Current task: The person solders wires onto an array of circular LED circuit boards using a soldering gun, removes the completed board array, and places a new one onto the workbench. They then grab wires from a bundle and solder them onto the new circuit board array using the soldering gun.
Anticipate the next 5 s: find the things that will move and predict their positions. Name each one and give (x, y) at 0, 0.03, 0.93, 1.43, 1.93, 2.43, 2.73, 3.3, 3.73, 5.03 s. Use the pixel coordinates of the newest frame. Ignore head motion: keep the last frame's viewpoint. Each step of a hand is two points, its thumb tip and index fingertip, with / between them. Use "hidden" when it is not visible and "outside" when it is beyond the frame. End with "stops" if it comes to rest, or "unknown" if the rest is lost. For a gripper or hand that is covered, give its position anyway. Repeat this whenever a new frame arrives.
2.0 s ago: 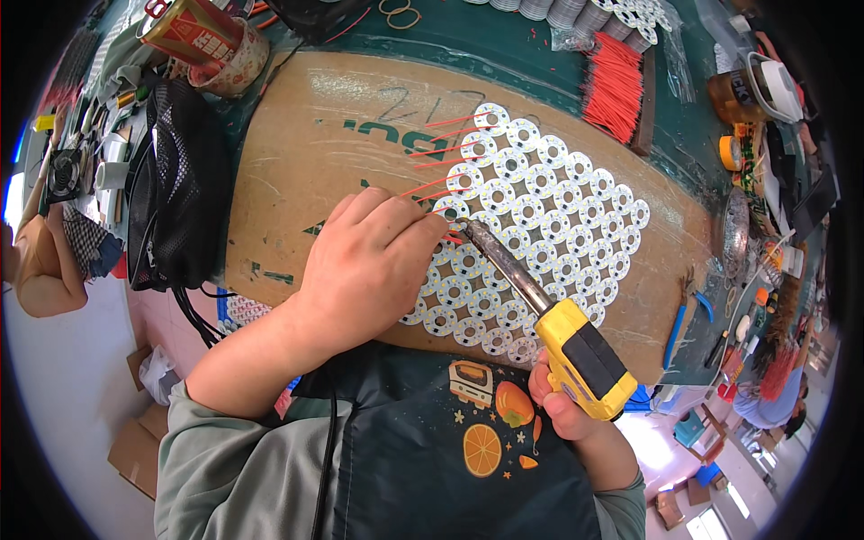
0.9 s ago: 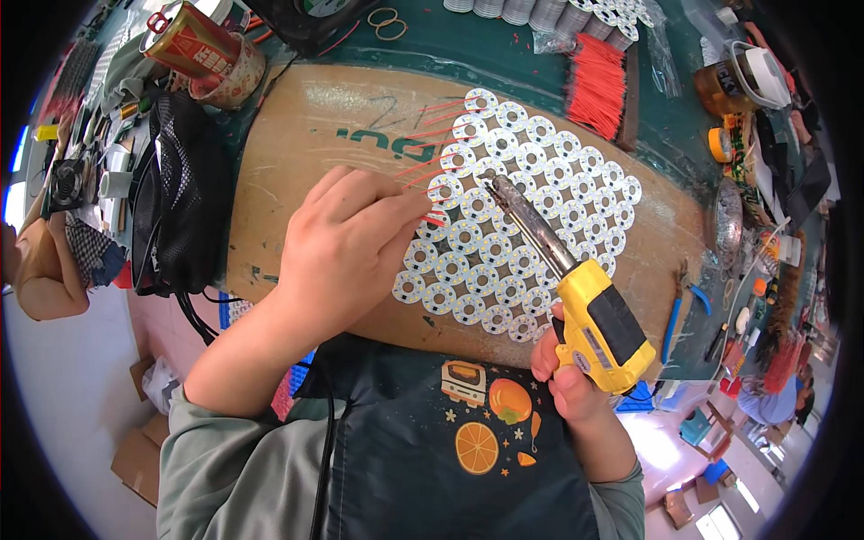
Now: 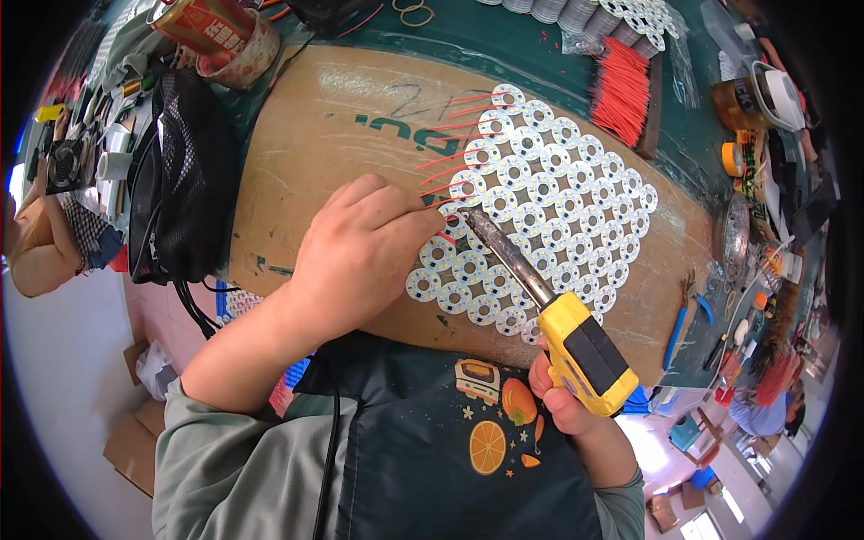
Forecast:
yellow soldering gun: (567, 324) (567, 324) (577, 332) (570, 336) (569, 336) (582, 340) (575, 341) (560, 341) (558, 341) (565, 352)
bunch of red wires: (444, 236) (444, 237) (442, 236) (451, 250) (450, 248) (435, 242) (434, 251) (433, 250) (433, 248) (441, 263)
left hand: (416, 235)/(436, 220) (415, 236)/(436, 221) (419, 231)/(435, 216) (420, 248)/(440, 235) (421, 248)/(441, 234) (416, 252)/(425, 232) (403, 263)/(422, 245) (402, 265)/(426, 251) (403, 264)/(427, 249) (412, 278)/(433, 266)
right hand: (536, 394)/(540, 380) (536, 393)/(540, 380) (546, 408)/(546, 386) (538, 400)/(542, 394) (535, 400)/(537, 393) (544, 420)/(546, 350) (545, 404)/(549, 397) (528, 405)/(534, 400) (527, 406)/(533, 401) (534, 413)/(542, 412)

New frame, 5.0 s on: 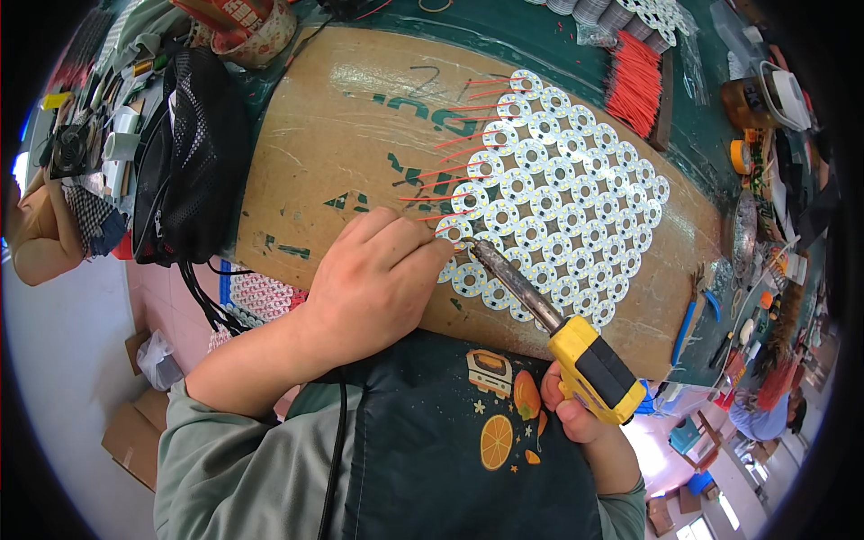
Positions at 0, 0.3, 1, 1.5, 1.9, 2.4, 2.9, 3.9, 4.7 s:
yellow soldering gun: (576, 343) (574, 340) (574, 351) (565, 350) (564, 348) (601, 347) (671, 311) (694, 309) (696, 310)
bunch of red wires: (456, 246) (455, 247) (431, 254) (431, 255) (432, 253) (433, 251) (453, 242) hidden hidden
left hand: (426, 261)/(448, 247) (430, 261)/(446, 246) (415, 265)/(426, 259) (411, 270)/(422, 260) unknown
right hand: (545, 404)/(552, 404) (544, 404)/(555, 404) (550, 412)/(554, 410) (548, 410)/(554, 410) (543, 410)/(550, 410) (560, 409)/(561, 404) (638, 378)/(633, 305) (662, 358)/(657, 295) (665, 359)/(657, 295)

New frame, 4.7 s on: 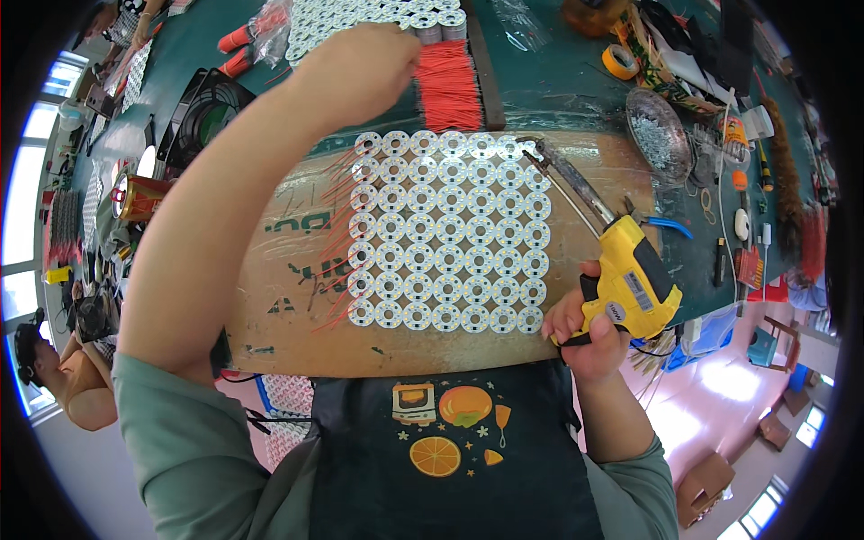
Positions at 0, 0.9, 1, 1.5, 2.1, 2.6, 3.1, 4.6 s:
yellow soldering gun: (624, 250) (603, 271) (565, 306) (526, 354) (531, 351) (537, 348) (540, 349) (549, 358)
bunch of red wires: (416, 65) (361, 273) (361, 303) (372, 327) (375, 326) (375, 325) (378, 321) (382, 319)
left hand: (407, 66)/(399, 62) (340, 283)/(345, 266) (344, 317)/(348, 298) (349, 347)/(356, 324) (352, 349)/(360, 326) (351, 347)/(358, 325) (354, 345)/(364, 322) (363, 337)/(370, 318)
right hand: (600, 319)/(579, 257) (583, 356)/(563, 278) (550, 395)/(535, 321) (514, 419)/(525, 404) (517, 415)/(535, 407) (522, 411)/(530, 401) (527, 410)/(535, 400) (533, 418)/(543, 409)

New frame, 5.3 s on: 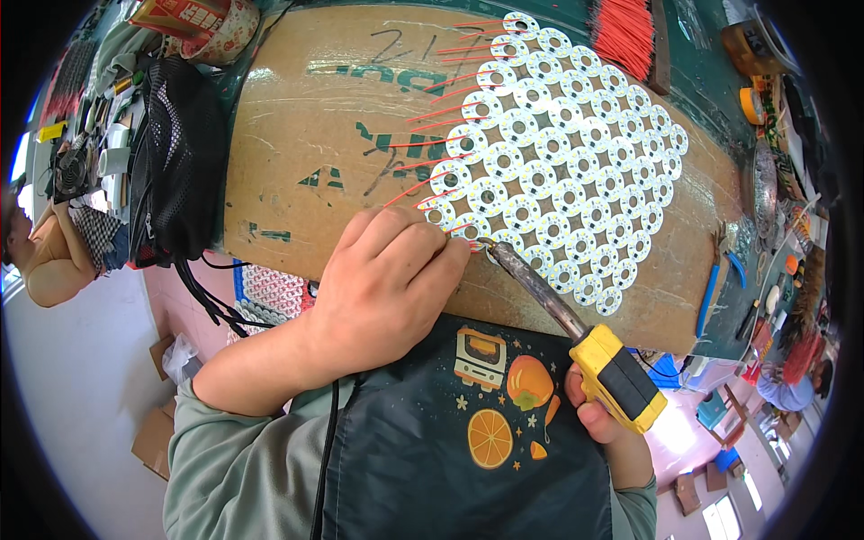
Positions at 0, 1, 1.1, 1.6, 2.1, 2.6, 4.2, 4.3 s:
yellow soldering gun: (598, 351) (622, 342) (616, 338) (603, 315) (602, 313) (618, 327) (620, 317) (619, 309)
bunch of red wires: (475, 246) (472, 243) (471, 227) (479, 197) (480, 196) (480, 198) (471, 190) (474, 178)
left hand: (429, 268)/(462, 246) (428, 254)/(458, 237) (437, 234)/(463, 217) (439, 213)/(467, 195) (438, 215)/(468, 196) (434, 213)/(465, 194) (437, 208)/(459, 194) (444, 183)/(466, 171)
right hand: (564, 410)/(574, 402) (583, 421)/(578, 378) (581, 411)/(578, 378) (567, 384)/(573, 373) (566, 380)/(570, 371) (579, 392)/(581, 378) (577, 405)/(577, 356) (579, 394)/(577, 354)

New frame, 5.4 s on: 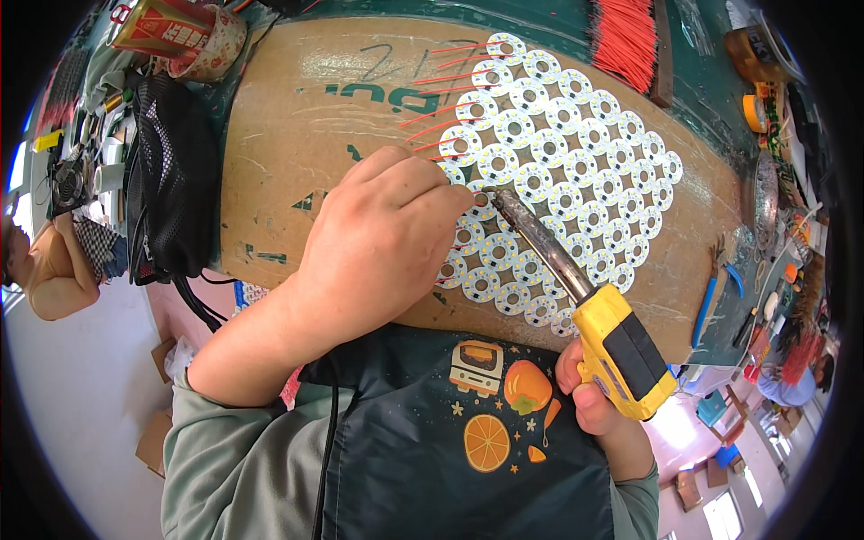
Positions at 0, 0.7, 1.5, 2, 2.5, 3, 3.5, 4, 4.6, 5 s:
yellow soldering gun: (602, 317) (615, 328) (605, 325) (694, 312) (716, 293) (715, 292) stops
bunch of red wires: hidden hidden hidden hidden hidden hidden (647, 38) outside outside outside
left hand: (442, 210)/(463, 200) (450, 215)/(462, 204) (452, 220)/(464, 213) (468, 211)/(478, 194) (633, 50)/(630, 43) (611, 23)/(601, 16) (621, 21)/(609, 14) outside outside outside
right hand: (565, 387)/(566, 365) (573, 416)/(577, 329) (572, 391)/(574, 382) (661, 381)/(652, 299) (681, 349)/(676, 280) stops

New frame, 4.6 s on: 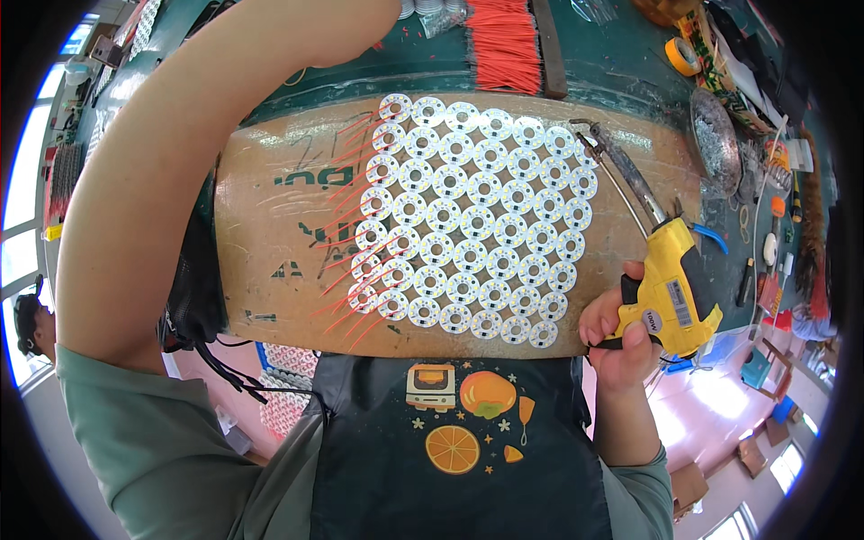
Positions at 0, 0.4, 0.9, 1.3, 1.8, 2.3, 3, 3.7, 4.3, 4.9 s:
yellow soldering gun: (670, 254) (669, 253) (668, 252) (668, 252) (669, 253) (658, 254) (559, 298) (570, 295) (573, 293) (563, 296)
bunch of red wires: (425, 27) (403, 36) (377, 48) (371, 55) (385, 84) (404, 126) (409, 221) stops
left hand: (351, 42)/(341, 41) (346, 52)/(339, 54) (354, 55)/(347, 55) (340, 62)/(327, 60) (359, 53)/(356, 52) (378, 137)/(381, 126) (376, 240)/(391, 211) (374, 246)/(395, 216) (376, 245)/(396, 215) (381, 243)/(393, 215)
right hand: (638, 326)/(625, 257) (637, 327)/(625, 256) (637, 326)/(625, 256) (636, 325)/(624, 256) (636, 325)/(624, 255) (628, 334)/(614, 259) (534, 386)/(538, 354) (543, 393)/(544, 325) (540, 387)/(541, 312) (532, 376)/(538, 350)

